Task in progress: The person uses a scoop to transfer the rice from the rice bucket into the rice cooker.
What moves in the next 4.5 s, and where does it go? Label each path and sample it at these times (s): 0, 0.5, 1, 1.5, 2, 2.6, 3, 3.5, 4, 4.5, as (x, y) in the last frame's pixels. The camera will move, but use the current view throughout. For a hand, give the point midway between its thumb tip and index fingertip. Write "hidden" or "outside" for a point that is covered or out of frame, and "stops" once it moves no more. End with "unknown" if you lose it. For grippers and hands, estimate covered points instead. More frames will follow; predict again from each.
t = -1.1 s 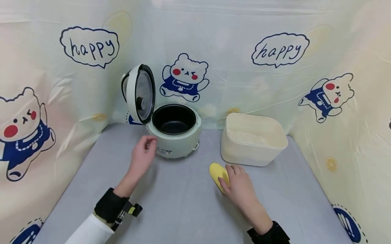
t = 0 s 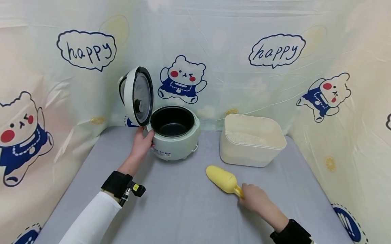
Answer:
yellow plastic rice scoop: (230, 184) (233, 165) (260, 125) (270, 137) (264, 139) (251, 139) (250, 137) (253, 133) (253, 125) (234, 118)
right hand: (238, 198) (238, 177) (265, 134) (276, 137) (266, 139) (253, 141) (252, 141) (259, 136) (259, 130) (241, 121)

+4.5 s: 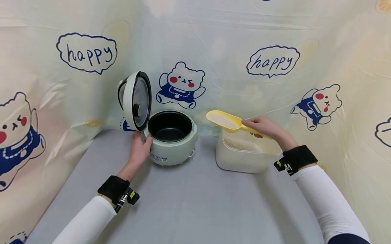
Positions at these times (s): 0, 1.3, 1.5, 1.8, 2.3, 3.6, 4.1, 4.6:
yellow plastic rice scoop: (232, 123) (197, 118) (197, 118) (196, 117) (194, 115) (205, 115) (232, 123) (258, 133)
right hand: (238, 127) (202, 116) (200, 116) (199, 115) (199, 114) (213, 116) (242, 124) (266, 135)

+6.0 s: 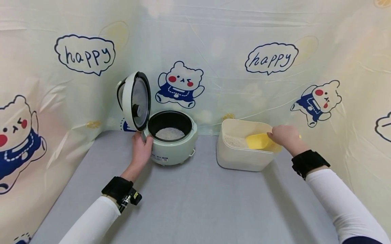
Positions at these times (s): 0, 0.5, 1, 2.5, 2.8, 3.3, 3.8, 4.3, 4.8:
yellow plastic rice scoop: (265, 141) (260, 143) (254, 142) (247, 139) (250, 138) (254, 129) (241, 123) (224, 121) (212, 118)
right hand: (268, 138) (263, 140) (257, 141) (253, 140) (258, 139) (261, 133) (247, 128) (231, 123) (221, 119)

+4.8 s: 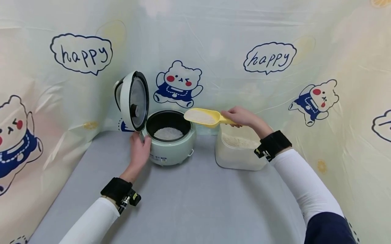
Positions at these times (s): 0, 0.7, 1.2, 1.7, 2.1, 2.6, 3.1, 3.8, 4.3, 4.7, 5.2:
yellow plastic rice scoop: (211, 118) (198, 116) (195, 115) (191, 113) (189, 109) (188, 110) (194, 114) (227, 121) (250, 125) (257, 134) (265, 138)
right hand: (219, 119) (206, 115) (202, 114) (197, 111) (194, 109) (194, 112) (202, 115) (235, 125) (257, 131) (263, 136) (267, 138)

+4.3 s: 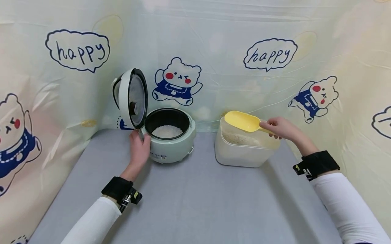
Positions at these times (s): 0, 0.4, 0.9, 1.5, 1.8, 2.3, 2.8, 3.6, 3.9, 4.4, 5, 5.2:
yellow plastic rice scoop: (250, 123) (257, 132) (265, 136) (258, 139) (255, 139) (249, 139) (243, 138) (244, 136) (246, 134) (248, 128) (246, 121) (242, 120)
right hand: (257, 129) (263, 134) (267, 137) (260, 140) (256, 141) (250, 142) (244, 142) (248, 138) (251, 137) (253, 134) (252, 128) (248, 126)

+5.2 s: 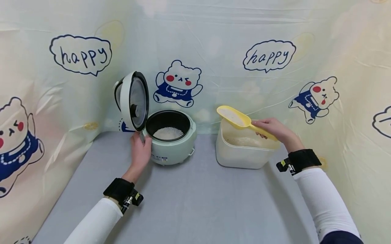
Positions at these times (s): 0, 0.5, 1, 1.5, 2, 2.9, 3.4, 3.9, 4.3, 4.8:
yellow plastic rice scoop: (243, 121) (227, 118) (210, 117) (198, 115) (193, 115) (186, 113) (185, 108) (189, 111) (202, 115) (225, 116)
right hand: (248, 127) (232, 123) (216, 121) (204, 117) (198, 117) (189, 114) (189, 110) (195, 114) (210, 121) (230, 121)

